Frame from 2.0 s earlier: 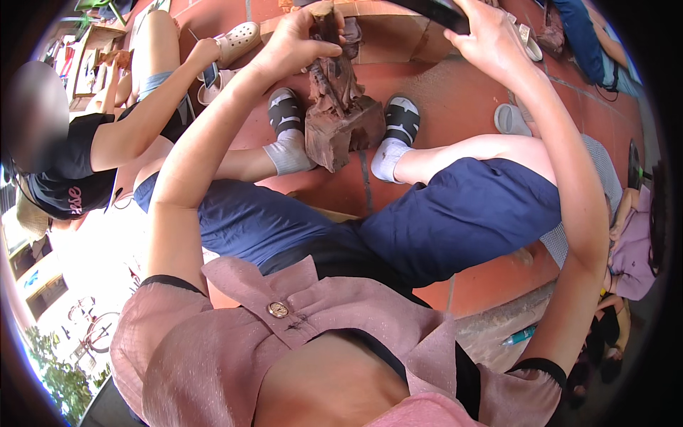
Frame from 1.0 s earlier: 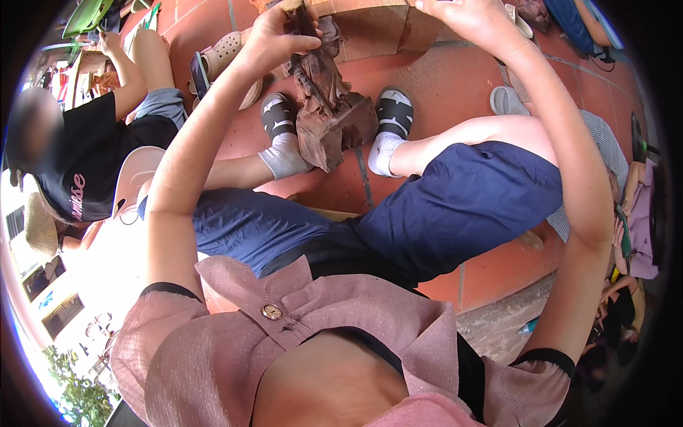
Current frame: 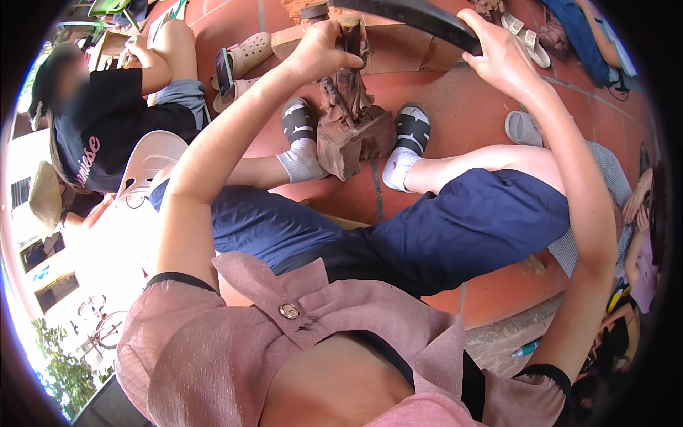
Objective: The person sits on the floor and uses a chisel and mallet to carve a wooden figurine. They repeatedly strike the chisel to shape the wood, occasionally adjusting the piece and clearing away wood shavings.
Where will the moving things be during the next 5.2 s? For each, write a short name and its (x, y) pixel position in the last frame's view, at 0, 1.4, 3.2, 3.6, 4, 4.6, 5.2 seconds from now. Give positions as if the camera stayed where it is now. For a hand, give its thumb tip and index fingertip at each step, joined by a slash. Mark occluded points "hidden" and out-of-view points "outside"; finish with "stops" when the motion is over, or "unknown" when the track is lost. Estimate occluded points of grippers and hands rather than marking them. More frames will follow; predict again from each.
wood-handled chisel: (348, 34) (345, 24) (342, 37) outside (175, 14) outside outside
long black bar mallet: (427, 19) (434, 14) (428, 21) (530, 9) hidden hidden hidden
left hand: (355, 60)/(362, 39) (354, 48)/(358, 26) (350, 57)/(354, 33) outside outside outside outside
right hand: (469, 51)/(463, 19) (463, 47)/(457, 14) (470, 47)/(461, 14) (524, 50)/(532, 31) (485, 166)/(495, 147) (481, 187)/(492, 168) (505, 174)/(516, 156)

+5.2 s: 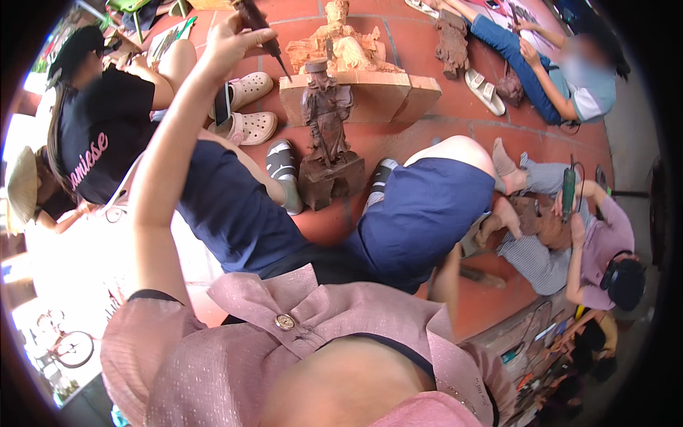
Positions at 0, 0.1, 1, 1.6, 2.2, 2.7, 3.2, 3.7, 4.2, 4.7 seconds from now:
wood-handled chisel: (265, 36) (258, 51) (266, 69) (288, 69) (283, 77) (291, 84) (292, 89) (293, 96) (274, 69) (289, 74)
long black bar mallet: hidden (462, 123) (305, 42) (321, 46) (337, 50) (366, 57) (373, 76) (372, 76) (379, 50) (382, 53)
left hand: (271, 32)/(264, 20) (274, 45)/(266, 37) (287, 82)/(283, 79) (300, 86)/(298, 78) (297, 89)/(297, 81) (300, 90)/(305, 78) (310, 93)/(312, 82) (309, 104)/(307, 87) (286, 77)/(282, 61) (301, 85)/(300, 67)
right hand: (458, 205)/(467, 189) (475, 185)/(486, 168) (411, 55)/(417, 39) (432, 62)/(438, 49) (405, 75)/(405, 49) (414, 77)/(410, 50) (409, 88)/(408, 68) (409, 81)/(400, 59) (420, 69)/(418, 52) (418, 70)/(418, 54)

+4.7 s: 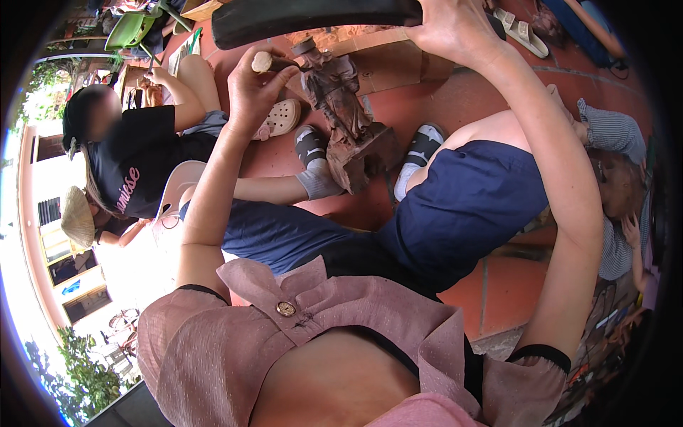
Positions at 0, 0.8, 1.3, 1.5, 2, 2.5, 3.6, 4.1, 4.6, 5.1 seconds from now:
wood-handled chisel: (275, 64) (283, 72) (274, 64) (264, 62) (276, 74) (288, 77) (324, 135) (312, 107) (320, 107) (326, 105)
long black bar mallet: (357, 11) (371, 22) (369, 6) (361, 1) (338, 24) (375, 34) hidden hidden hidden hidden
left hand: (292, 70)/(284, 53) (309, 67)/(299, 49) (294, 67)/(284, 53) (283, 65)/(273, 52) (297, 77)/(290, 58) (304, 81)/(299, 64) (328, 119)/(326, 108) (332, 100)/(331, 106) (338, 104)/(339, 109) (346, 104)/(345, 110)
right hand: (411, 18)/outside (417, 25)/(407, 6) (424, 18)/outside (417, 14)/outside (393, 28)/(376, 2) (408, 38)/(392, 17) (482, 195)/(489, 190) (546, 60)/(562, 42) (348, 101)/(358, 97) (360, 89)/(362, 95)

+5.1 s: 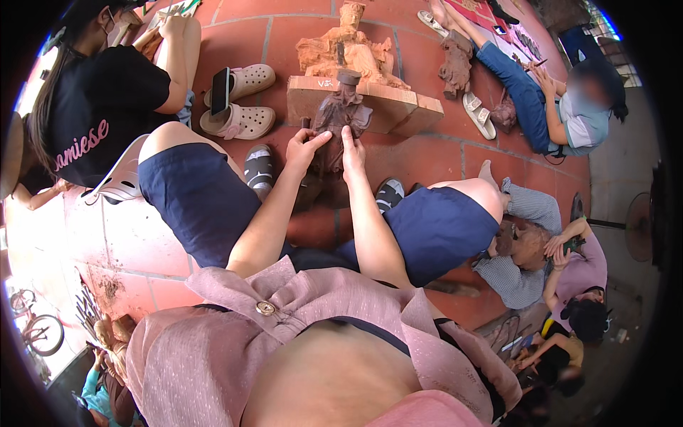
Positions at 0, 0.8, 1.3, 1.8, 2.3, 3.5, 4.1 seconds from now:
dark wooden figurine: (335, 133) (341, 127) (349, 127) stops
wood-handled chisel: (306, 126) (303, 119) (297, 116) (305, 124) (297, 114) (289, 92) (340, 73)
long black bar mallet: hidden hidden hidden hidden hidden (562, 107) (447, 69)
left hand: (327, 133)/(320, 137) (333, 130)/(314, 122) (309, 124)/(308, 116) (313, 129)/(301, 111) (285, 87)/(288, 94) (285, 88)/(276, 81) (356, 82)/(343, 67)
right hand: (346, 124)/(339, 128) (350, 118)/(353, 121) (423, 119)/(447, 108) (451, 224)/(462, 222) (416, 241)/(425, 237) (521, 99)/(533, 91) (441, 87)/(454, 70)

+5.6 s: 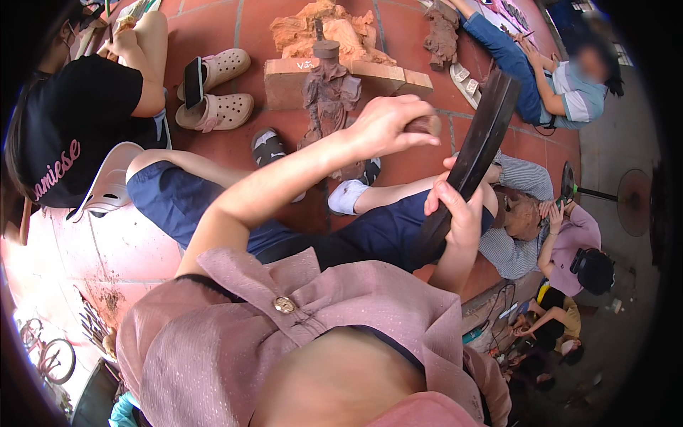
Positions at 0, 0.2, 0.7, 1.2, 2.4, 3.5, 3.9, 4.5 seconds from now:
wood-handled chisel: (420, 125) (405, 105) (404, 105) (402, 105) (402, 98) (398, 98) (399, 110) (399, 114)
long black bar mallet: (470, 165) (443, 199) (446, 195) (421, 192) (413, 177) (413, 182) (429, 195) (403, 176)
left hand: (431, 139)/(426, 119) (428, 129)/(428, 118) (423, 115)/(411, 111) (417, 116)/(412, 111) (415, 110)/(407, 104) (416, 107)/(410, 104) (417, 119)/(411, 115) (407, 116)/(402, 113)
right hand: (436, 184)/(446, 159) (421, 208)/(432, 181) (417, 191)/(440, 175) (389, 186)/(409, 172) (386, 188)/(409, 173) (380, 190)/(401, 172) (400, 194)/(421, 177) (372, 192)/(393, 180)

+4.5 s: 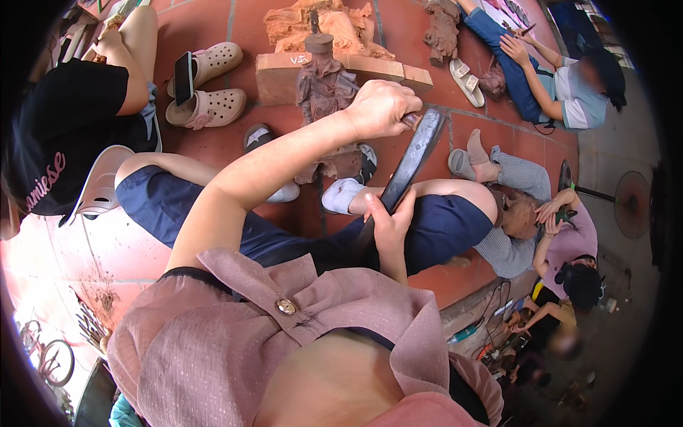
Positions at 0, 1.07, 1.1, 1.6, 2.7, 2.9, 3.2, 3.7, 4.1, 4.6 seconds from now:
wood-handled chisel: (399, 114) (376, 128) (374, 128) (282, 116) (293, 69) (304, 34) (317, 37) (347, 35) stops
long black bar mallet: (401, 179) (395, 176) (397, 176) (386, 191) (384, 190) (394, 182) (422, 150) (446, 109) (443, 102) (448, 110)
left hand: (407, 117)/(403, 114) (391, 131)/(381, 124) (388, 132)/(378, 124) (309, 116)/(300, 107) (309, 82)/(301, 63) (314, 50)/(310, 30) (323, 54)/(322, 31) (342, 47)/(344, 33) stops
right hand: (369, 196)/(391, 183) (360, 191)/(388, 171) (360, 193)/(387, 172) (373, 185)/(381, 171) (378, 191)/(378, 168) (384, 196)/(383, 155) (395, 194)/(406, 136) (424, 116)/(458, 74) (428, 111)/(458, 66) (429, 127)/(464, 81)

